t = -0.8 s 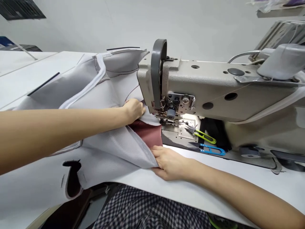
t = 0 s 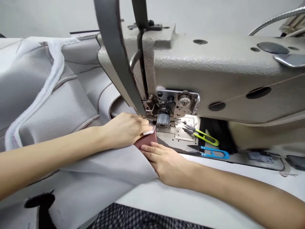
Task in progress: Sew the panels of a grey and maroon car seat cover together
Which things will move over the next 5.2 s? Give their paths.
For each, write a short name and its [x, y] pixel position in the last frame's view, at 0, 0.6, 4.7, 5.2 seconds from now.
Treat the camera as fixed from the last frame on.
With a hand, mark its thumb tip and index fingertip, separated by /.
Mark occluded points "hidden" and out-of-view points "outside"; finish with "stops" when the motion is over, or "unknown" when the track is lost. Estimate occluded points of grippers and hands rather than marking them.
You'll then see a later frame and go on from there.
grey and maroon car seat cover: [71, 127] [74, 125] [23, 132] outside
right hand: [149, 170]/[138, 160] [150, 159]/[137, 150] outside/[85, 228] outside/[79, 227]

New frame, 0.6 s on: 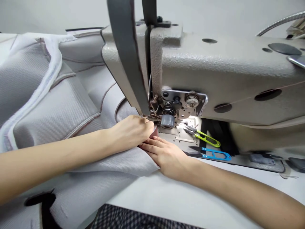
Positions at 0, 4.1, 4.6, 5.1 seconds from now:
grey and maroon car seat cover: [74, 124] [19, 130] outside outside
right hand: [151, 160]/[138, 150] outside outside/[77, 228] [65, 194]/[61, 182]

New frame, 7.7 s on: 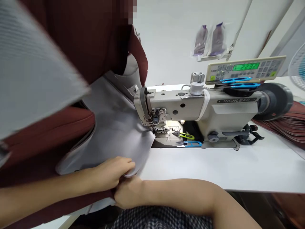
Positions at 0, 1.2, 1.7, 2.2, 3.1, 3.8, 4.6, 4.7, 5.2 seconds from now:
grey and maroon car seat cover: [76, 114] hidden hidden [97, 133] [105, 137] [109, 136] [111, 132] stops

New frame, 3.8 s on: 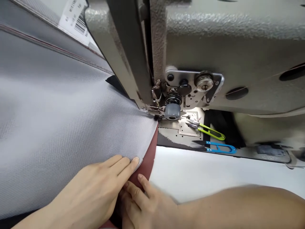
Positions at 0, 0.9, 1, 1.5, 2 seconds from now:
grey and maroon car seat cover: [64, 121] [67, 114] [65, 115] [65, 113] [60, 109]
right hand: [121, 217]/[120, 204] [107, 214]/[106, 199] [103, 218]/[102, 204] [110, 212]/[109, 202] [124, 191]/[119, 186]

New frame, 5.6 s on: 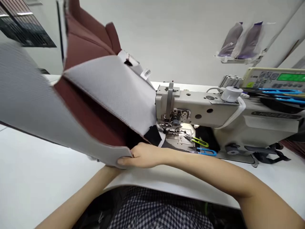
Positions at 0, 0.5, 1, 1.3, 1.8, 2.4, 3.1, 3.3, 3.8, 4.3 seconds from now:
grey and maroon car seat cover: [88, 102] [98, 113] [111, 120] [110, 123] [117, 123] [124, 123] [121, 125] [121, 125] [119, 125] [118, 127]
right hand: [118, 164]/[127, 170] [143, 199]/[144, 189] [144, 181]/[142, 176] [148, 181]/[147, 178] [160, 176]/[157, 173] [160, 173]/[156, 170] [160, 156]/[155, 155] [161, 152]/[155, 150] [164, 149]/[160, 148] [164, 156]/[159, 149]

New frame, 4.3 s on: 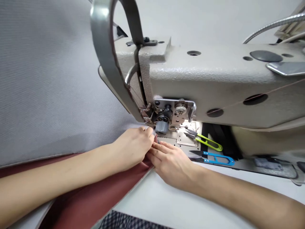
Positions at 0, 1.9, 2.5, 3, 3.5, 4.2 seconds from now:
grey and maroon car seat cover: [64, 130] [4, 114] [2, 167] [29, 179] [49, 161] [55, 154]
right hand: [154, 163]/[147, 153] [149, 154]/[145, 143] [136, 172]/[136, 161] [140, 170]/[140, 165] [147, 173]/[143, 157] [147, 173]/[144, 156]

